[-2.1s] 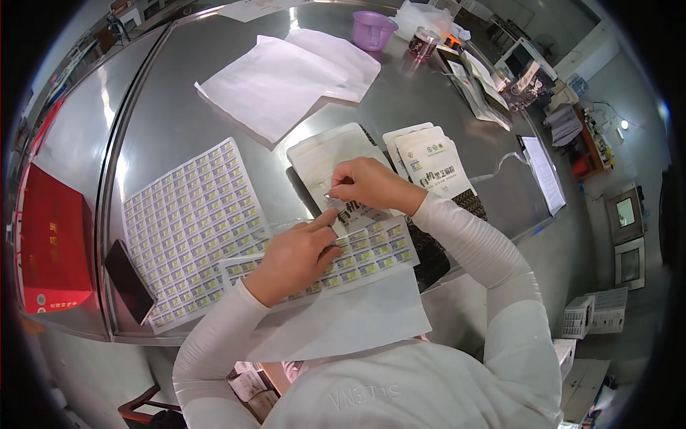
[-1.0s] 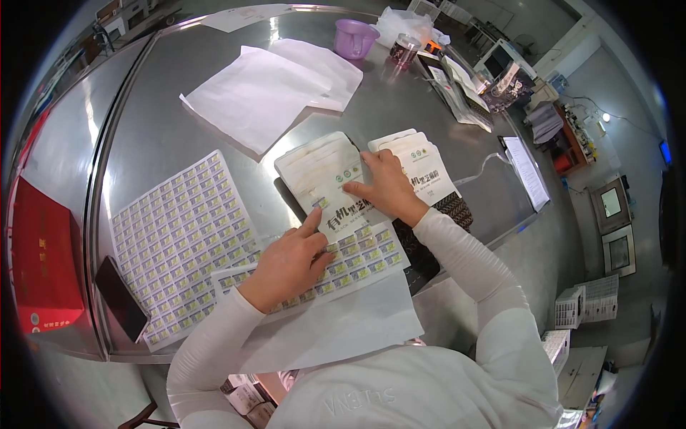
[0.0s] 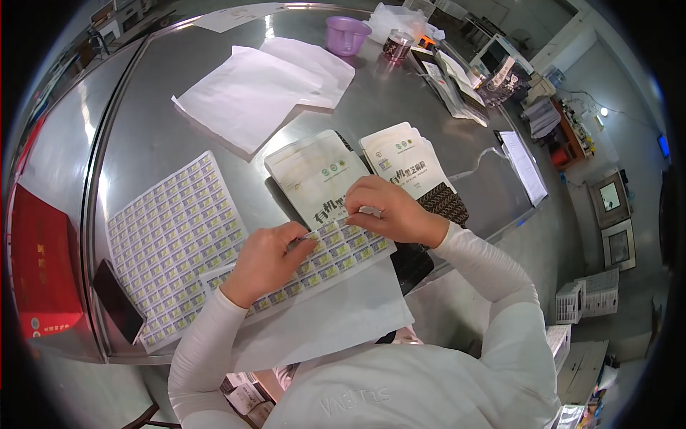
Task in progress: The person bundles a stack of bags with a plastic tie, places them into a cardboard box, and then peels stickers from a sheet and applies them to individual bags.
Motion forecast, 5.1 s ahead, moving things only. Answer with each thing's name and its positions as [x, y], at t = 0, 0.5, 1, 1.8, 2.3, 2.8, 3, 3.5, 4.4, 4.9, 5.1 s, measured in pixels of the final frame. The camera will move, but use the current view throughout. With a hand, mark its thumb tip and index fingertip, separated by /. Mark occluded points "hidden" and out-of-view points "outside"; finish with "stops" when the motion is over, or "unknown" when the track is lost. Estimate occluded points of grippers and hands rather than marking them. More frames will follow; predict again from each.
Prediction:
white printed pouch: [327, 193] [327, 193] [327, 193] [394, 171] [407, 175] [407, 175] [407, 175] [407, 175] hidden hidden hidden
white printed pouch: hidden hidden hidden [322, 191] [322, 191] [322, 191] [322, 191] [322, 191] [401, 172] [408, 170] [408, 170]
small sticker: [343, 222] [308, 203] [307, 202] [368, 163] [380, 168] [380, 168] hidden hidden hidden hidden hidden
small sticker: hidden hidden hidden hidden [317, 225] [304, 192] [302, 194] [303, 196] [377, 163] [388, 172] [388, 172]
left hand: [309, 245]/[303, 241] [317, 254]/[307, 250] [316, 254]/[306, 251] [310, 244]/[302, 241] [305, 239]/[300, 235] [310, 247]/[301, 243] [309, 248]/[299, 245] [309, 248]/[298, 247] [311, 243]/[305, 240] [311, 242]/[305, 236] [296, 237]/[289, 233]
right hand: [349, 220]/[353, 210] [311, 199]/[320, 198] [307, 202]/[320, 190] [404, 133]/[402, 131] [329, 226]/[331, 217] [311, 190]/[319, 189] [309, 191]/[318, 192] [308, 195]/[320, 175] [410, 133]/[408, 128] [327, 238]/[332, 226] [339, 224]/[344, 215]

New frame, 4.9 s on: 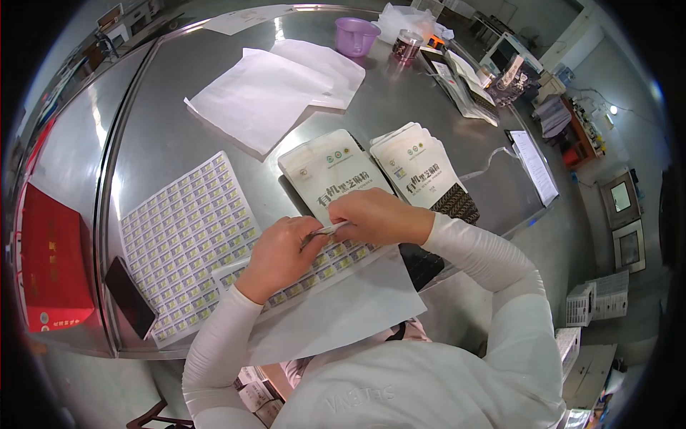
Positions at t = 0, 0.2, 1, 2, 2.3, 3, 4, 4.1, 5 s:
partly used sticker sheet: [328, 270] [332, 268] [337, 266] [338, 265] [341, 263] [343, 267] [350, 256] stops
white printed pouch: [337, 184] [337, 184] [337, 184] [334, 185] [372, 167] [424, 162] stops
small sticker: hidden [343, 217] [311, 183] [311, 185] [343, 160] [399, 165] hidden hidden hidden
small sticker: hidden hidden hidden hidden hidden [328, 224] [309, 185] stops
left hand: [323, 240]/[317, 234] [308, 235]/[302, 231] [315, 236]/[307, 233] [317, 235]/[309, 232] [320, 236]/[314, 232] [315, 233]/[310, 232] [311, 236]/[304, 233] [311, 235]/[303, 233] [315, 234]/[308, 230]
right hand: [339, 237]/[344, 225] [351, 223]/[356, 214] [316, 183]/[324, 182] [341, 173]/[358, 139] [387, 125]/[384, 124] [340, 235]/[341, 220] [313, 182]/[321, 181] [312, 184]/[321, 181] [344, 169]/[359, 142]

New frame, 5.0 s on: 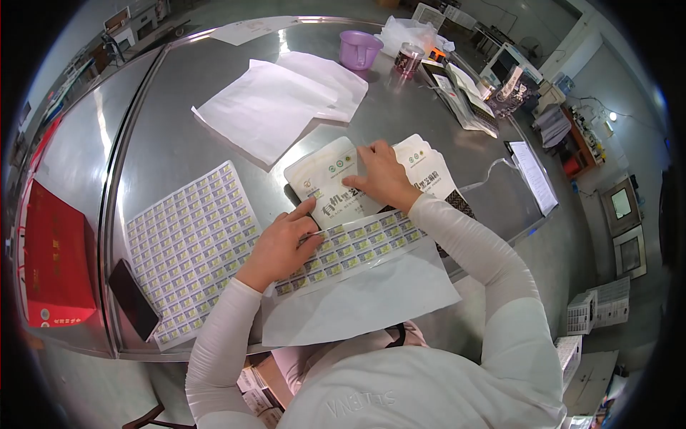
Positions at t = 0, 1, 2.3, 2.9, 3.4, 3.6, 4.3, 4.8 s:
partly used sticker sheet: [356, 265] [363, 270] [363, 269] [365, 278] [365, 259] [365, 258] [364, 266] [368, 267]
white printed pouch: [338, 193] [339, 192] [354, 192] [421, 173] stops
small sticker: hidden hidden hidden hidden hidden [348, 222] [310, 198] [312, 199]
right hand: [347, 180]/[362, 155] [350, 184]/[358, 141] [356, 154]/[353, 148] [350, 232]/[350, 213] [357, 226]/[361, 216] [356, 221]/[358, 212] [314, 193]/[321, 192] [313, 194]/[322, 168]

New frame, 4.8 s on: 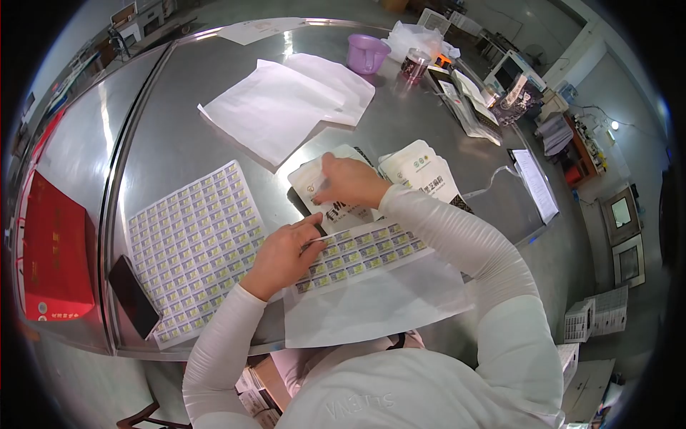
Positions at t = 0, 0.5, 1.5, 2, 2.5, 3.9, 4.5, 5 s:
partly used sticker sheet: [373, 271] [372, 266] [380, 268] [377, 262] [375, 264] [377, 267] [379, 269] [392, 270]
white printed pouch: [343, 198] [346, 194] [437, 169] [437, 169] [437, 169] [437, 169] [437, 169] hidden
white printed pouch: hidden hidden [343, 192] [343, 192] [343, 192] [346, 193] [347, 192] [427, 177]
small sticker: hidden hidden hidden [349, 228] [338, 201] [319, 195] [318, 196] [401, 176]
right hand: [320, 197]/[329, 171] [344, 179]/[348, 144] [372, 193]/[370, 173] [354, 233]/[353, 223] [346, 206]/[349, 203] [343, 174]/[347, 143] [354, 157]/[356, 134] [421, 147]/[418, 135]

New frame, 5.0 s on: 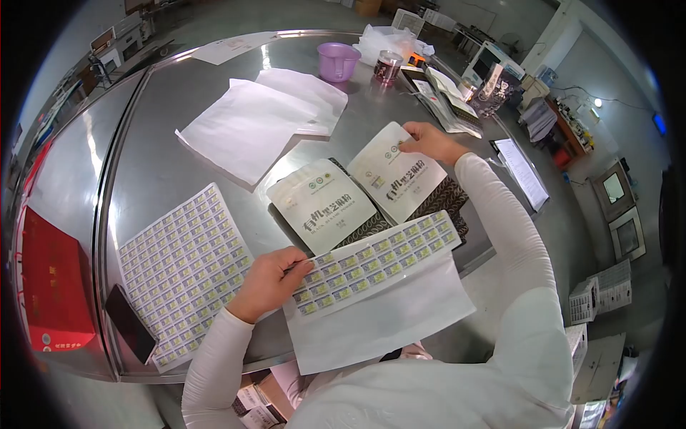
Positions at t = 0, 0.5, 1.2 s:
partly used sticker sheet: [375, 279] [363, 275] [365, 267]
left hand: [309, 266]/[305, 266] [305, 264]/[299, 260] [296, 254]/[293, 256]
right hand: [397, 150]/[393, 138] [335, 260]/[337, 247] [331, 232]/[339, 227]

